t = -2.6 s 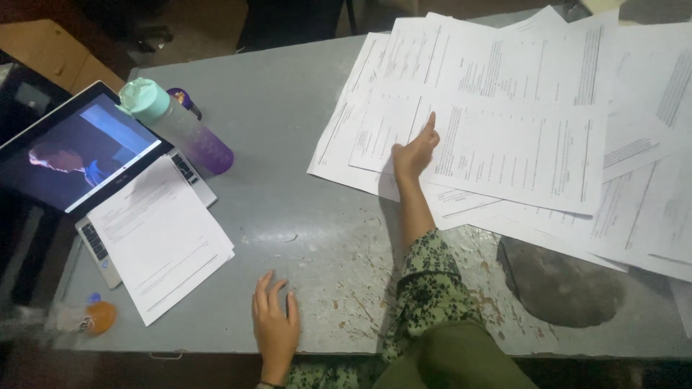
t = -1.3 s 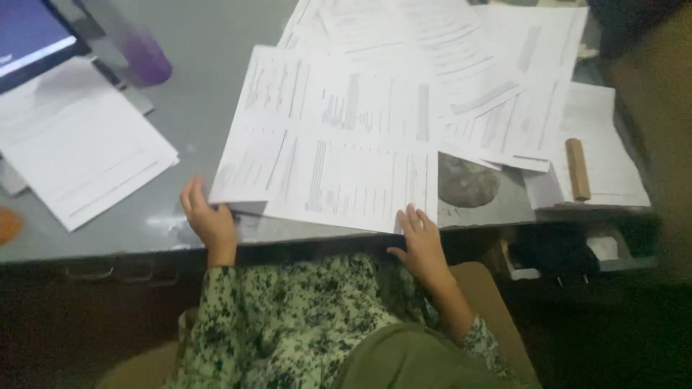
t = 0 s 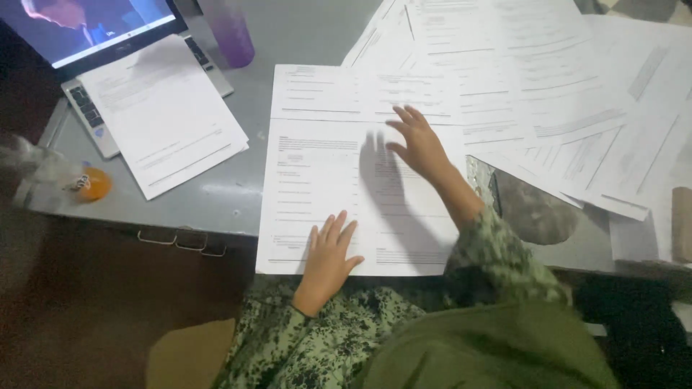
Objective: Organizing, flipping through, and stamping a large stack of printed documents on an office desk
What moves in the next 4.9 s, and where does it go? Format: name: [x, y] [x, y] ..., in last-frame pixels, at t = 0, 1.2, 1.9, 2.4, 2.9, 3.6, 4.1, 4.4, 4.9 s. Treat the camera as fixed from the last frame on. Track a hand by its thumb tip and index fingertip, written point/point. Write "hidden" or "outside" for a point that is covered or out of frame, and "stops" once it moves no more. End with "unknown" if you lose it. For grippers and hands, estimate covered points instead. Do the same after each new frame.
large printed paper sheets: [362, 171] [363, 166] [363, 168] [362, 166] [362, 164] [362, 165] [361, 165] [364, 164] [370, 185]
left hand: [361, 262]/[356, 222] [345, 213]/[338, 209] [360, 252]/[356, 231] [357, 251]/[354, 232] [354, 250]/[353, 230] [353, 252]/[352, 232] [353, 251]/[352, 232] [338, 252]/[345, 247] [342, 238]/[340, 237]
right hand: [389, 148]/[385, 125] [374, 216]/[366, 205] [364, 224]/[361, 223] [362, 229]/[360, 226] [362, 228]/[360, 225] [361, 229]/[359, 225] [362, 229]/[360, 226] [356, 245]/[357, 229] [356, 252]/[347, 244]

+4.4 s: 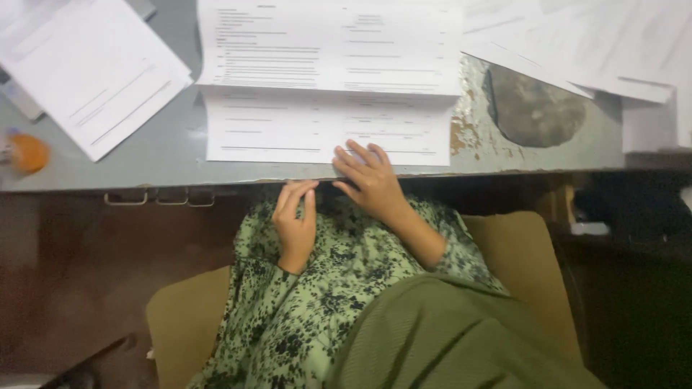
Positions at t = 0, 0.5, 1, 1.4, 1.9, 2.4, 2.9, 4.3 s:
large printed paper sheets: [329, 84] [340, 109] [340, 82] [338, 99] [335, 97] [337, 97] [337, 97] [345, 98]
left hand: [313, 191]/[320, 185] [318, 174]/[316, 174] [266, 101]/[263, 99] [266, 102]/[260, 100] [264, 102]/[259, 100] [266, 100]/[261, 101] [268, 106]/[260, 102] [272, 108]/[263, 102]
right hand: [334, 180]/[332, 163] [335, 188]/[323, 181] [302, 152]/[276, 123] [299, 158]/[274, 124] [298, 159]/[273, 126] [297, 160]/[273, 126] [298, 161]/[274, 125] [296, 143]/[294, 126]

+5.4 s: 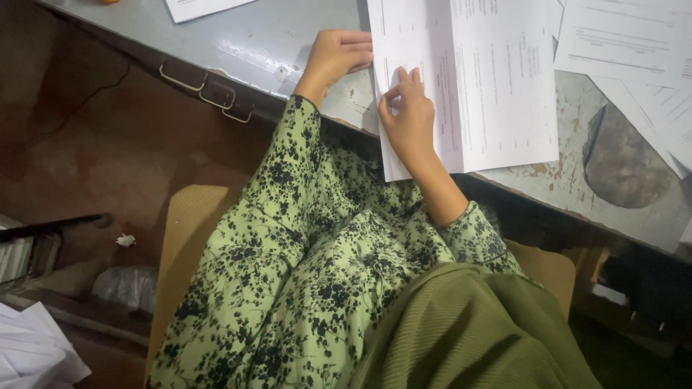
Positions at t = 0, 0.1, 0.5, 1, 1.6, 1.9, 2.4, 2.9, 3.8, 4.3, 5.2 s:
large printed paper sheets: [463, 73] [465, 74] [463, 75] [460, 77] [460, 74] [462, 76] [459, 63] [462, 45] [447, 23] stops
left hand: [372, 54]/[374, 39] [373, 54]/[375, 38] [375, 53]/[376, 38] [379, 47]/[371, 38] [378, 45]/[370, 35] [380, 44]/[372, 35] [380, 47]/[370, 36] [376, 50]/[366, 37] [369, 3]/outside [368, 3]/outside outside
right hand: [385, 97]/[392, 88] [384, 97]/[396, 81] [382, 100]/[388, 105] [381, 132]/[374, 115] [394, 179]/[392, 165] [397, 176]/[397, 172] [388, 177]/[393, 138] [393, 82]/[412, 41] [482, 55]/[511, 40] [462, 63]/[449, 23] [513, 68]/[510, 62]

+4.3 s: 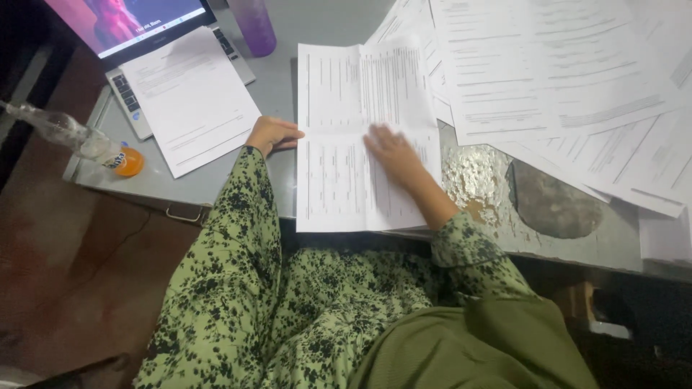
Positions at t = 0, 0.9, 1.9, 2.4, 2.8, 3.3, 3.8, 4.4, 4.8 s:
large printed paper sheets: [365, 136] [362, 134] [356, 136] [361, 139] [359, 131] [355, 130] [350, 138] [345, 148] [346, 146]
left hand: [303, 137]/[297, 129] [299, 131]/[292, 124] [298, 130]/[290, 123] [322, 124]/[325, 112] [384, 166]/[374, 143] [401, 159]/[379, 136] [397, 172]/[372, 143] [393, 180]/[367, 149] [394, 178]/[367, 146]
right hand: [387, 158]/[366, 135] [420, 153]/[418, 150] [409, 162]/[417, 153] [411, 160]/[418, 160] [408, 159]/[418, 156] [401, 198]/[408, 190] [387, 248]/[391, 235] [419, 106]/[448, 65] [430, 77]/[462, 42]

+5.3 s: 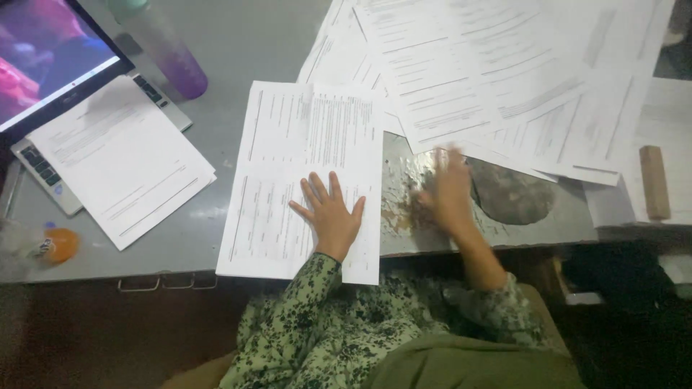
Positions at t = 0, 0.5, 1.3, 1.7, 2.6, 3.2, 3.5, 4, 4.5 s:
large printed paper sheets: [306, 179] [296, 178] [282, 195] [283, 192] [281, 189] [283, 194] [285, 195] [331, 203] [333, 216]
wooden block: [654, 183] [634, 170] [363, 188] [348, 154] [313, 92] [377, 230] [420, 296] [520, 181] [523, 189]
left hand: [362, 197]/[329, 172] [356, 184]/[316, 168] [341, 195]/[341, 170] [344, 196]/[342, 168] [332, 198]/[338, 166] [346, 192]/[340, 170] [361, 193]/[345, 173] [384, 272]/[391, 227] [344, 302]/[375, 279]
right hand: [416, 193]/[443, 144] [633, 168]/[628, 150] [364, 198]/[353, 180] [348, 164]/[341, 147] [325, 96]/[310, 88] [388, 248]/[370, 225] [431, 303]/[409, 278] [506, 188]/[508, 174] [426, 250]/[408, 262]

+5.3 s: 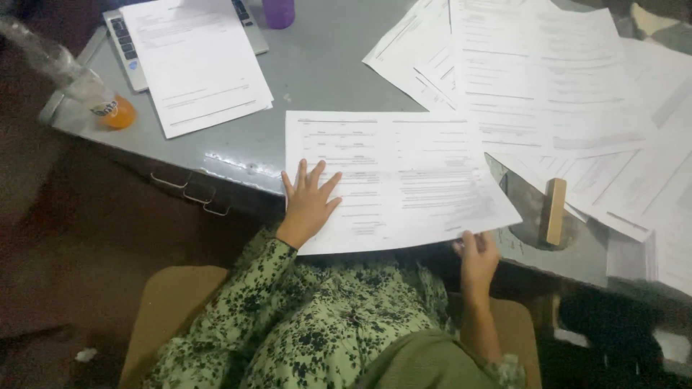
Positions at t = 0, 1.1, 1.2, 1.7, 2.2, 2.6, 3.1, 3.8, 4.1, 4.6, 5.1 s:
large printed paper sheets: [395, 178] [348, 150] [348, 150] [349, 150] [346, 144] [355, 133] [361, 121] [357, 127] stops
left hand: [340, 201]/[340, 177] [329, 176]/[322, 158] [323, 171]/[315, 155] [299, 206]/[304, 215] [297, 200]/[293, 198] [284, 159]/[283, 156] [287, 160]/[270, 158] [330, 200]/[334, 217] [329, 202]/[334, 211] [334, 202]/[332, 209] [331, 200]/[327, 204]
right hand: [461, 227]/[467, 228] [370, 212]/[354, 182] [372, 215]/[357, 182] [347, 224]/[354, 181] [371, 221]/[370, 192] [385, 202]/[372, 178] [385, 180]/[375, 161] [376, 176]/[373, 166] [376, 177]/[371, 173] [373, 181]/[371, 175] [371, 183]/[368, 172]

